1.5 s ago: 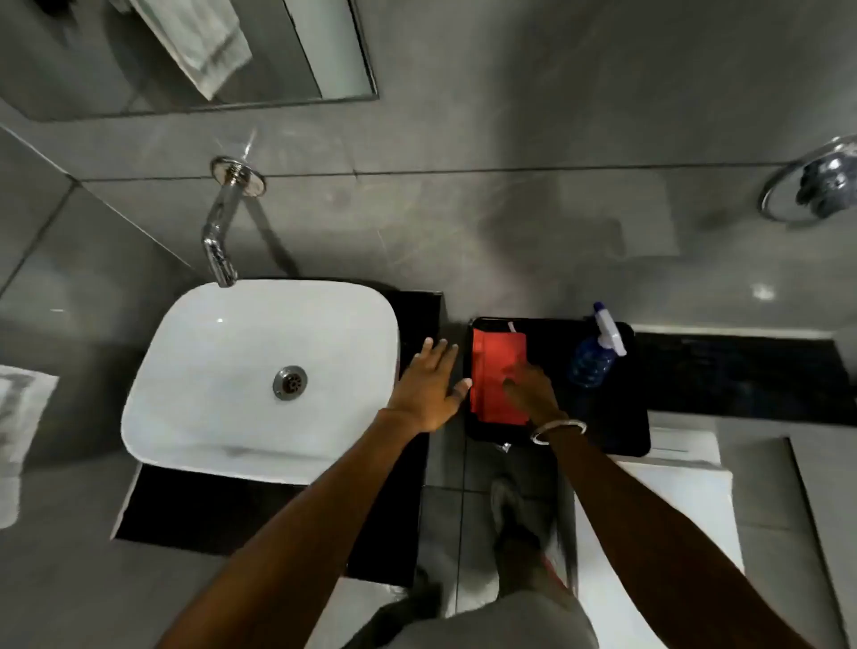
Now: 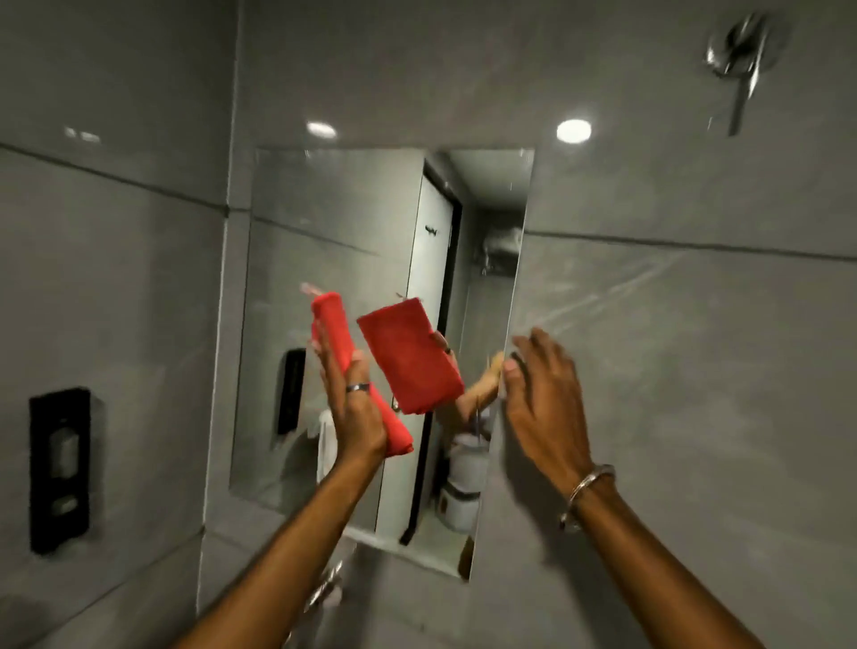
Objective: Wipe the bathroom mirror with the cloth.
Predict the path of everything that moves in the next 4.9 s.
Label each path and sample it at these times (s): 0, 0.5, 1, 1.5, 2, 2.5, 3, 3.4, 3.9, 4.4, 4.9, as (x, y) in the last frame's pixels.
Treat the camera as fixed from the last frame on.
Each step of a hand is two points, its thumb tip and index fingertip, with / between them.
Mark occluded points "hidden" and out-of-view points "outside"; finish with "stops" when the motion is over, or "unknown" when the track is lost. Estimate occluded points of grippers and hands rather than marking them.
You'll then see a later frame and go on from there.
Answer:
red folded cloth: (359, 372) (458, 195) (487, 231) (494, 187) (476, 339) (451, 508) (461, 427) (483, 217) (396, 179) (304, 183) (275, 186)
left hand: (355, 344)/(332, 328) (492, 171)/(457, 125) (528, 237)/(526, 181) (529, 174)/(509, 126) (510, 333)/(491, 290) (485, 522)/(475, 479) (498, 427)/(488, 380) (526, 209)/(514, 155) (433, 162)/(421, 110) (329, 168)/(313, 121) (293, 163)/(270, 125)
right hand: (509, 359)/(512, 336) (553, 208)/(577, 155) (552, 228)/(577, 172) (548, 254)/(570, 202) (533, 333)/(557, 289) (527, 405)/(545, 362) (534, 388)/(546, 340) (540, 199)/(557, 151) (437, 113)/(430, 75) (337, 121)/(335, 79) (337, 118)/(336, 79)

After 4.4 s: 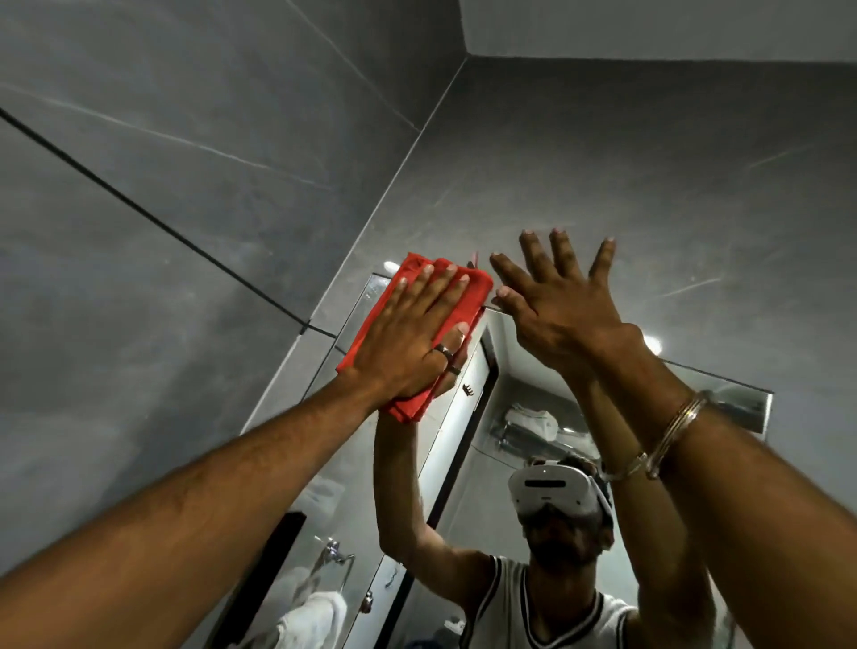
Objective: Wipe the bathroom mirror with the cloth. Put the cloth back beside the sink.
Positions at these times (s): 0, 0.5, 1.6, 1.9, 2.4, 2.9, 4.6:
red folded cloth: (416, 335) (380, 328) outside outside outside (677, 590) hidden
left hand: (456, 328)/(456, 275) (416, 311)/(404, 264) outside/(199, 628) outside outside (760, 596)/(718, 497) unknown
right hand: (496, 286)/(499, 244) (496, 283)/(499, 244) outside outside outside outside/(812, 559) unknown

